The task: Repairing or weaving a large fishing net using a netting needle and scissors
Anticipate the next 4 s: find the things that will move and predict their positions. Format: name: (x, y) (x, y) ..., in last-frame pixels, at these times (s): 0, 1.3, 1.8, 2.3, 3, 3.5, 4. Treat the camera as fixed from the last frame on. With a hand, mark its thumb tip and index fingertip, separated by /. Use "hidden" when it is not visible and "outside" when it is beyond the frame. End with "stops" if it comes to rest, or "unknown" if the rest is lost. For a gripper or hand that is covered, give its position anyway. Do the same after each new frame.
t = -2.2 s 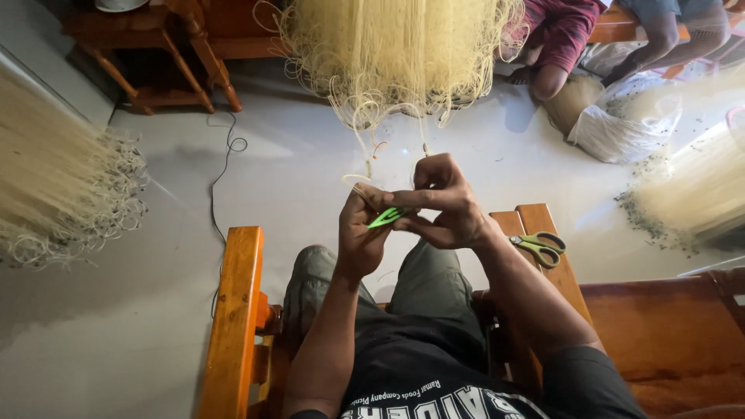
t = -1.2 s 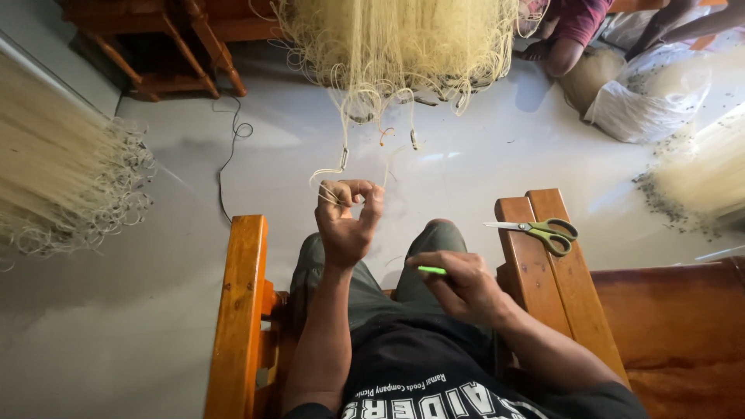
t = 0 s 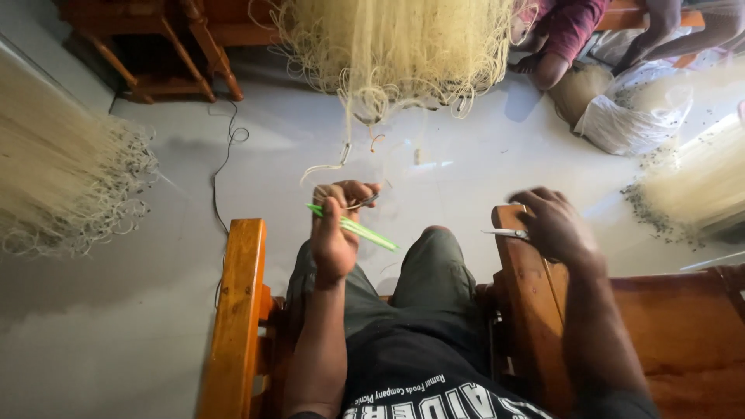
green netting needle: (353, 227) (351, 229) (367, 236) (371, 236) (379, 238) (340, 218) (308, 215)
green-handled scissors: (520, 234) (472, 212) (461, 193) (452, 201) (454, 202) (490, 191) (533, 226)
pale yellow fishing net with weighted line: (393, 52) (411, 40) (409, 43) (409, 46) (414, 44) (412, 41) (403, 47)
left hand: (329, 199)/(344, 205) (330, 201)/(344, 211) (349, 209)/(361, 221) (356, 210)/(371, 223) (366, 212)/(379, 224) (315, 185)/(326, 195) (262, 183)/(277, 188)
right hand: (515, 213)/(508, 200) (481, 221)/(464, 189) (473, 203)/(457, 174) (465, 211)/(446, 182) (462, 213)/(444, 183) (503, 206)/(490, 181) (547, 236)/(535, 223)

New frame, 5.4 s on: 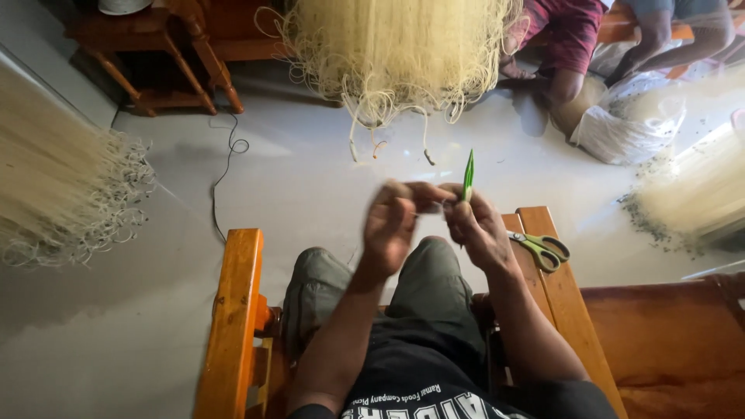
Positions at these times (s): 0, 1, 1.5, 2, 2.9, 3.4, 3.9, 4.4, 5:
green netting needle: (467, 190) (585, 174) (568, 173) (618, 174) (489, 199) (641, 280) (613, 256) (616, 214) (512, 186)
pale yellow fishing net with weighted line: (393, 58) (396, 52) (387, 57) (391, 62) (404, 58) (415, 53) (421, 60) (409, 57) (391, 64)
left hand: (403, 197)/(409, 203) (237, 142)/(236, 132) (216, 164)/(202, 162) (225, 172)/(227, 172) (437, 227)/(433, 223) (422, 126)/(442, 114) (414, 144)/(444, 142) (359, 219)/(391, 182) (250, 196)/(252, 205)
right hand: (461, 201)/(444, 200) (557, 161)/(547, 159) (540, 164)/(529, 159) (592, 155)/(582, 160) (469, 200)/(438, 186) (587, 256)/(555, 239) (569, 232)/(534, 222) (568, 197)/(539, 187) (487, 175)/(471, 170)

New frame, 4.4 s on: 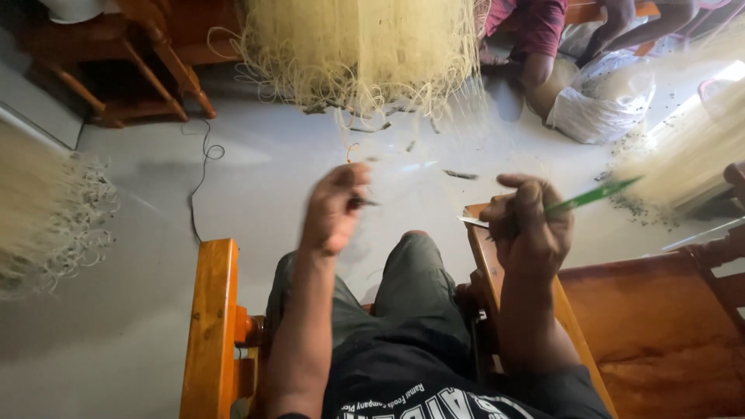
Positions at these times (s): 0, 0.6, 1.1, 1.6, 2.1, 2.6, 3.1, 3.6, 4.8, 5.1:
green netting needle: (575, 201) (478, 179) (422, 190) (463, 225) (471, 173) (442, 184) (417, 203) (488, 209) (483, 201) (579, 261)
pale yellow fishing net with weighted line: (363, 56) (345, 64) (348, 62) (352, 58) (354, 58) (357, 60) (352, 64) (348, 62) (356, 55) (356, 54)
left hand: (329, 222)/(360, 182) (212, 209)/(215, 218) (333, 210)/(342, 214) (335, 150)/(369, 142) (224, 196)/(237, 177) (178, 224)/(191, 204) (329, 225)/(350, 215) (288, 171)/(295, 162) (415, 195)/(426, 195) (357, 134)/(374, 109)
right hand: (528, 187)/(502, 179) (453, 169)/(438, 165) (406, 196)/(384, 200) (408, 225)/(396, 213) (438, 172)/(427, 171) (406, 191)/(402, 189) (409, 210)/(381, 211) (446, 206)/(433, 202) (439, 199)/(423, 177) (520, 228)/(479, 222)

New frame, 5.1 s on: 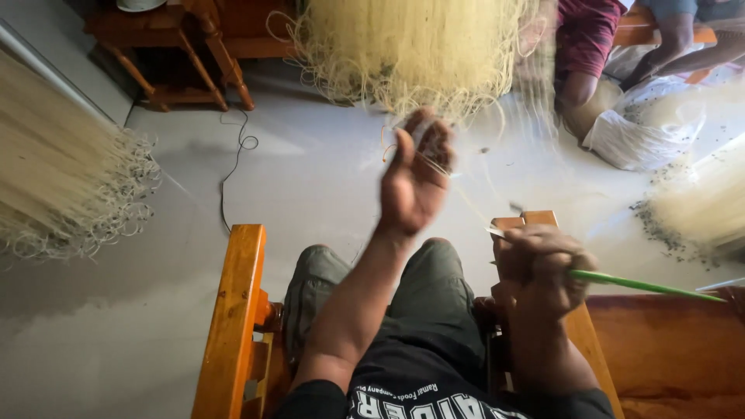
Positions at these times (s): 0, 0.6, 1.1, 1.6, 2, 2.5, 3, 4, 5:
green netting needle: (617, 280) (550, 185) (511, 199) (513, 198) (492, 206) (489, 199) (536, 242) (486, 219) (461, 224)
green-handled scissors: (498, 233) (498, 233) (498, 233) (498, 233) (498, 233) (498, 233) (530, 246) (467, 210) (451, 203)
pale yellow fishing net with weighted line: (410, 58) (408, 66) (407, 65) (398, 59) (401, 55) (409, 57) (399, 58) (384, 66) (404, 63)
left hand: (400, 135)/(420, 113) (262, 185)/(265, 171) (282, 176)/(203, 148) (291, 182)/(245, 147) (411, 205)/(416, 211) (342, 192)/(341, 185) (263, 210)/(265, 196) (264, 212)/(258, 204) (355, 225)/(350, 215)
right hand: (558, 241)/(514, 232) (518, 170)/(506, 167) (466, 201)/(464, 181) (461, 198)/(463, 185) (439, 211)/(442, 199) (459, 210)/(460, 200) (549, 263)/(548, 250) (490, 238)/(474, 196) (462, 209)/(453, 185)

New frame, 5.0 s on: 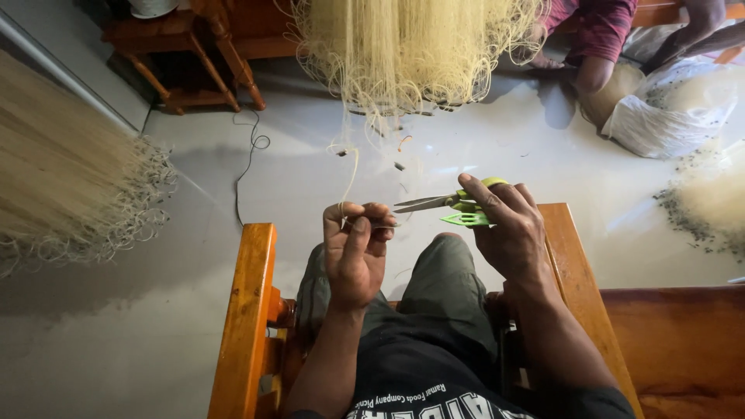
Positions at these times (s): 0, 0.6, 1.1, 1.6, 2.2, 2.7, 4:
green netting needle: (470, 219) (473, 221) (476, 223) (523, 181) (544, 225) (554, 228) (458, 236)
green-handled scissors: (458, 199) (459, 201) (461, 203) (512, 182) (539, 231) (550, 240) (519, 236)
pale yellow fishing net with weighted line: (407, 56) (414, 55) (410, 58) (400, 61) (392, 66) (395, 61) (413, 67)
left hand: (363, 222)/(357, 212) (374, 223)/(370, 213) (380, 228)/(377, 217) (300, 188)/(297, 183) (183, 185)/(183, 170) (94, 186)/(106, 188) (452, 275)/(429, 224)
right hand: (472, 204)/(462, 179) (479, 199)/(462, 179) (479, 199)/(464, 182) (527, 197)/(520, 169) (558, 244)/(549, 235) (568, 251)/(564, 252) (454, 251)/(443, 236)

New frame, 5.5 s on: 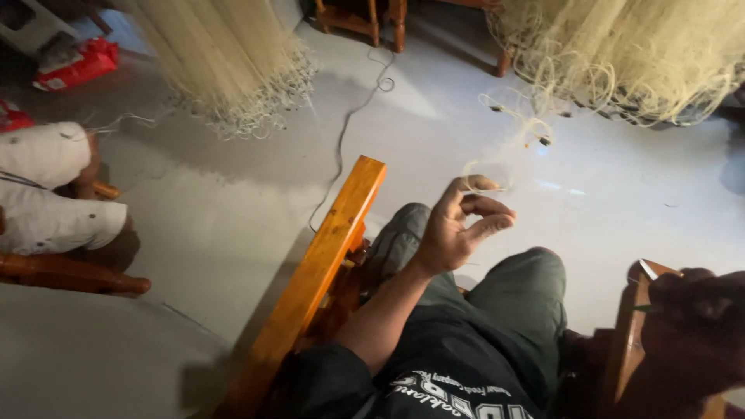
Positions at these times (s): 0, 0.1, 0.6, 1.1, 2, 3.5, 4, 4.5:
green netting needle: (650, 308) (643, 308) outside outside outside (718, 254) (703, 251) (613, 278)
pale yellow fishing net with weighted line: (617, 58) (622, 62) (621, 57) (628, 64) (635, 55) (606, 50) (593, 51) (624, 70)
left hand: (509, 225)/(494, 192) (498, 218)/(484, 187) (484, 209)/(466, 182) (486, 213)/(463, 185) (471, 187)/(443, 167) (433, 171)/(415, 161) (452, 184)/(432, 177) (541, 239)/(519, 217)
right hand: outside/(722, 310) outside/(731, 298) outside outside outside (740, 253)/(718, 234) (715, 252)/(691, 231) (568, 271)/(595, 243)

